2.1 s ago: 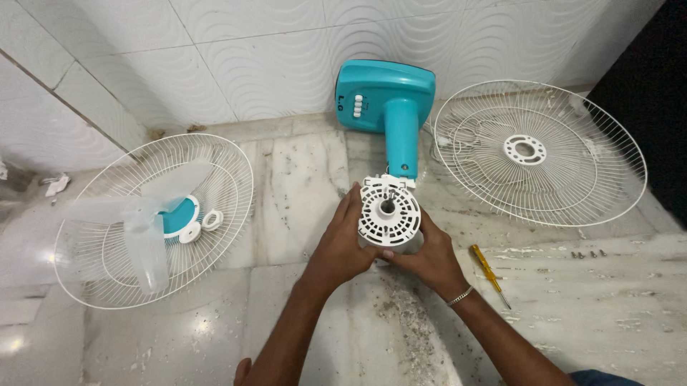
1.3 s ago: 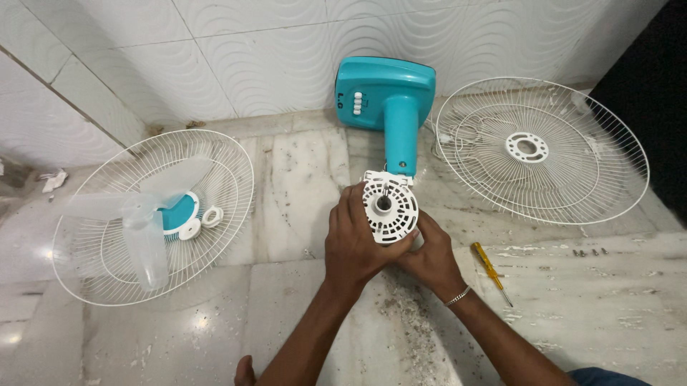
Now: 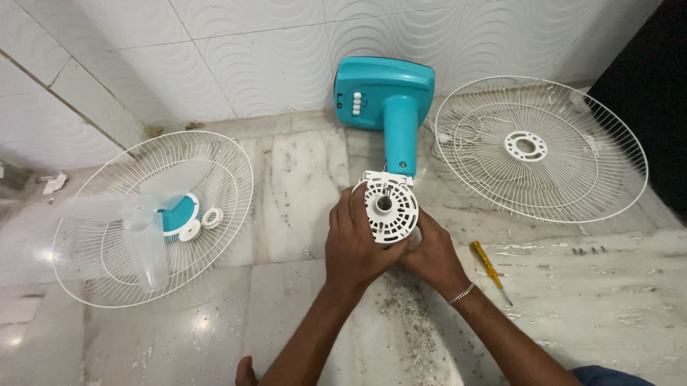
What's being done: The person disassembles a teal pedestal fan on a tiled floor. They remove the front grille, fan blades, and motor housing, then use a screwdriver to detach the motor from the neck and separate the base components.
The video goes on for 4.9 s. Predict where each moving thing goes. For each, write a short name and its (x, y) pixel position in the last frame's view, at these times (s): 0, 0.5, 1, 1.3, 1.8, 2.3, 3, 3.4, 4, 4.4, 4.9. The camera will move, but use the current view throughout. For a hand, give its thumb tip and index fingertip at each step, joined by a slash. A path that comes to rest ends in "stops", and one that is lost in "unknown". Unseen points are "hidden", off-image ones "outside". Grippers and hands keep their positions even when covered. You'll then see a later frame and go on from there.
yellow screwdriver: (488, 269) (488, 269) (488, 269) (488, 269) (488, 269) (488, 269) (486, 267) (485, 266) (470, 215) (452, 210) (447, 211)
left hand: (411, 236)/(361, 185) (406, 238)/(366, 188) (403, 237)/(368, 188) (402, 238)/(369, 190) (402, 236)/(369, 189) (411, 230)/(366, 187) (412, 234)/(361, 182) (413, 250)/(353, 180) (402, 261)/(336, 186) (413, 265)/(343, 184) (417, 256)/(349, 183)
right hand: (387, 246)/(400, 203) (387, 245)/(403, 196) (385, 244)/(403, 195) (385, 243)/(406, 194) (394, 244)/(405, 194) (391, 241)/(401, 196) (403, 252)/(410, 192) (479, 271)/(503, 254) (478, 206)/(484, 185) (464, 205)/(475, 189) (453, 202)/(475, 192)

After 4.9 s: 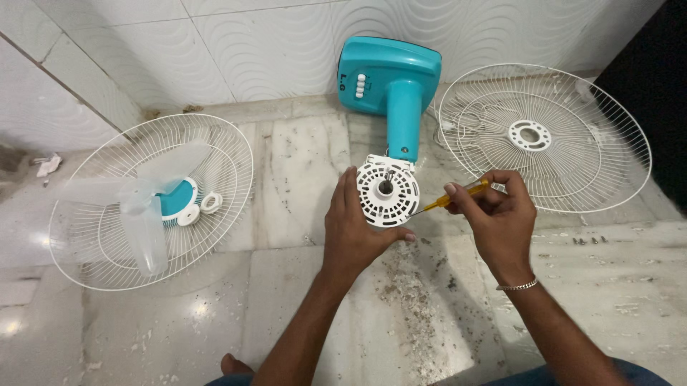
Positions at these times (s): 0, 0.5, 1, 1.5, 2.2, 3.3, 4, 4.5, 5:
teal fan body with white motor housing: (403, 127) (402, 127) (404, 128) (403, 129) (406, 128) (403, 119) (399, 107) (406, 104) (407, 108)
round white slotted motor cover: (386, 192) (386, 192) (386, 194) (386, 193) (398, 193) (396, 188) (405, 175) (418, 174) (423, 171)
yellow screwdriver: (449, 198) (443, 199) (444, 194) (439, 204) (474, 199) hidden hidden hidden hidden
left hand: (417, 243)/(350, 169) (410, 230)/(354, 169) (408, 228)/(354, 172) (409, 229)/(353, 170) (421, 242)/(357, 171) (417, 226)/(367, 161) (431, 224)/(367, 149) (439, 239)/(378, 154) (390, 179)/(387, 162)
right hand: (455, 190)/(477, 180) (432, 203)/(457, 182) (453, 179)/(462, 175) (447, 192)/(449, 196) (483, 180)/(484, 175) (428, 196)/(434, 170) (431, 204)/(445, 169) (440, 197)/(455, 171) (456, 189)/(465, 154)

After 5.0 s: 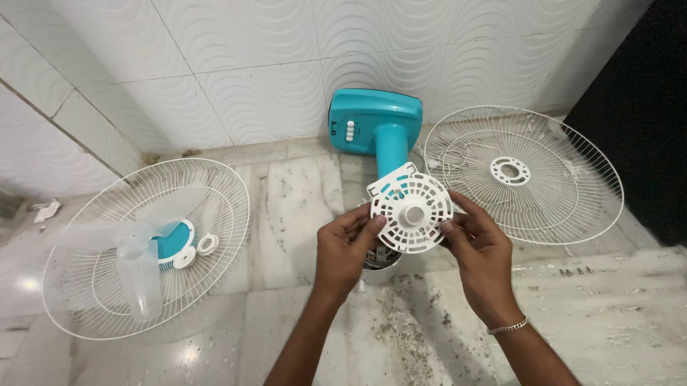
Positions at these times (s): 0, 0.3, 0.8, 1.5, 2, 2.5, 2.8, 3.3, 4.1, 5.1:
teal fan body with white motor housing: (392, 155) (392, 155) (394, 159) (405, 163) (416, 161) (416, 163) (415, 162) (411, 164) (399, 172) (393, 174)
round white slotted motor cover: (411, 211) (412, 208) (434, 194) (566, 178) (594, 204) (571, 203) (548, 206) stops
left hand: (381, 219)/(379, 202) (384, 219)/(381, 206) (420, 258)/(353, 199) (412, 263)/(370, 206) (418, 263)/(370, 201) (412, 259)/(368, 207) (413, 259)/(370, 208) (418, 266)/(368, 206) (385, 298)/(328, 215) (385, 280)/(347, 230)
right hand: (443, 226)/(450, 193) (436, 237)/(444, 208) (463, 222)/(472, 199) (589, 208)/(601, 196) (607, 221)/(621, 222) (593, 219)/(598, 218) (600, 212)/(610, 207) (545, 208)/(548, 202) (445, 271)/(449, 248) (395, 298)/(404, 248)

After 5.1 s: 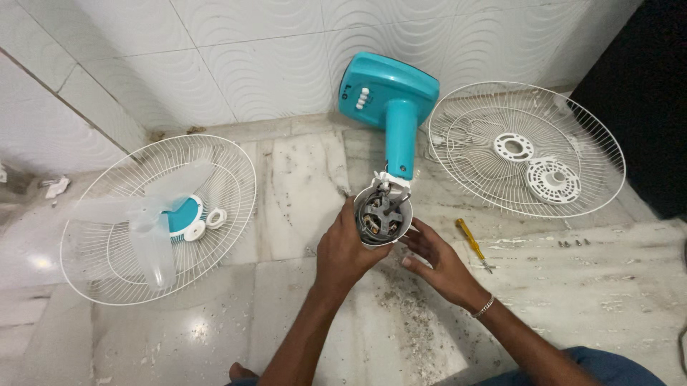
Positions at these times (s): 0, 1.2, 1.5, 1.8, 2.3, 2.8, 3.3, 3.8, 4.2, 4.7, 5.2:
teal fan body with white motor housing: (400, 142) (396, 137) (388, 137) (376, 138) (377, 141) (349, 140) (344, 141) (345, 138) (347, 140) stops
white wire rear grille with ring hub: (521, 148) (521, 148) (521, 148) (521, 148) (521, 148) (521, 148) (521, 148) (521, 148) (502, 146) (525, 146) (522, 144)
left hand: (392, 244)/(355, 197) (385, 240)/(353, 190) (372, 242)/(339, 194) (359, 240)/(329, 195) (357, 248)/(327, 198) (363, 247)/(326, 199) (361, 251)/(328, 189) (365, 247)/(334, 189) (365, 251)/(333, 189) (367, 253)/(331, 190) (390, 255)/(347, 196)
right hand: (401, 261)/(409, 215) (418, 166)/(405, 185) (373, 159)/(379, 168) (359, 161)/(372, 171) (374, 158)/(366, 170) (353, 158)/(346, 169) (355, 166)/(356, 163) (433, 209)/(441, 173) (474, 216)/(468, 189) (494, 205)/(486, 195) (447, 210)/(454, 190)

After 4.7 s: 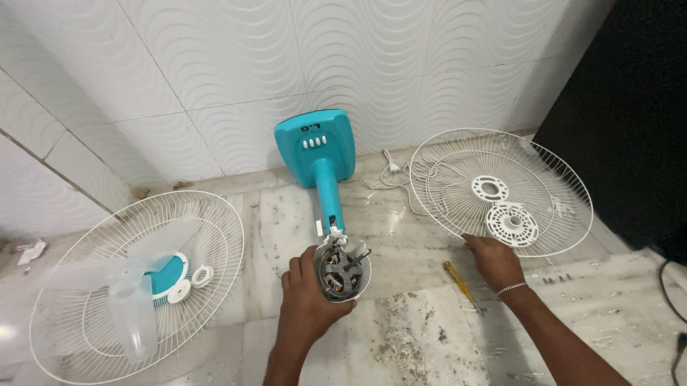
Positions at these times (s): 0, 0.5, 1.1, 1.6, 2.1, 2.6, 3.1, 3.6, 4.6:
teal fan body with white motor housing: (328, 196) (332, 198) (337, 204) (338, 203) (338, 205) (335, 209) (342, 211) (340, 213) (345, 208)
left hand: (352, 308)/(314, 244) (375, 308)/(330, 250) (392, 304)/(368, 250) (385, 320)/(372, 255) (321, 254)/(297, 253) (345, 276)/(317, 282) (339, 269)/(329, 268) (350, 254)/(361, 266) (364, 260)/(366, 260)
right hand: (474, 249)/(466, 239) (429, 257)/(434, 237) (412, 273)/(399, 279) (415, 261)/(420, 262) (396, 266)/(406, 255) (375, 301)/(386, 263) (405, 294)/(426, 257) (404, 275)/(404, 292) (386, 285)/(390, 294)

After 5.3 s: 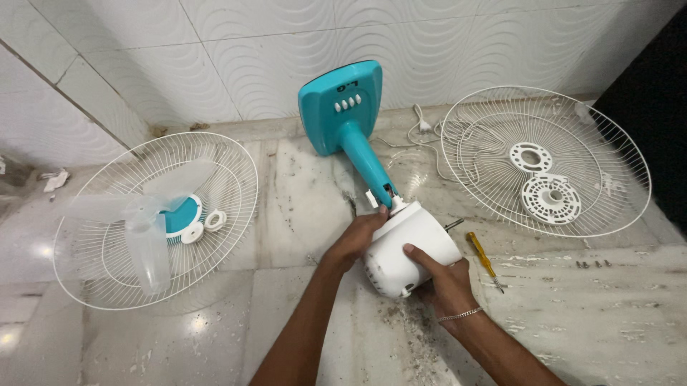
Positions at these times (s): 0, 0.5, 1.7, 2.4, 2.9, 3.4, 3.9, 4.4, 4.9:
left hand: (385, 207)/(394, 220) (388, 205)/(387, 215) (407, 317)/(373, 222) (384, 297)/(365, 225) (362, 234)/(330, 233) (375, 244)/(347, 230) (386, 269)/(352, 230) (389, 259)/(349, 240) (389, 254)/(354, 235)
right hand: (408, 249)/(422, 246) (407, 251)/(399, 255) (453, 229)/(451, 227) (428, 259)/(419, 249) (436, 250)/(424, 243) (433, 246)/(423, 239) stops

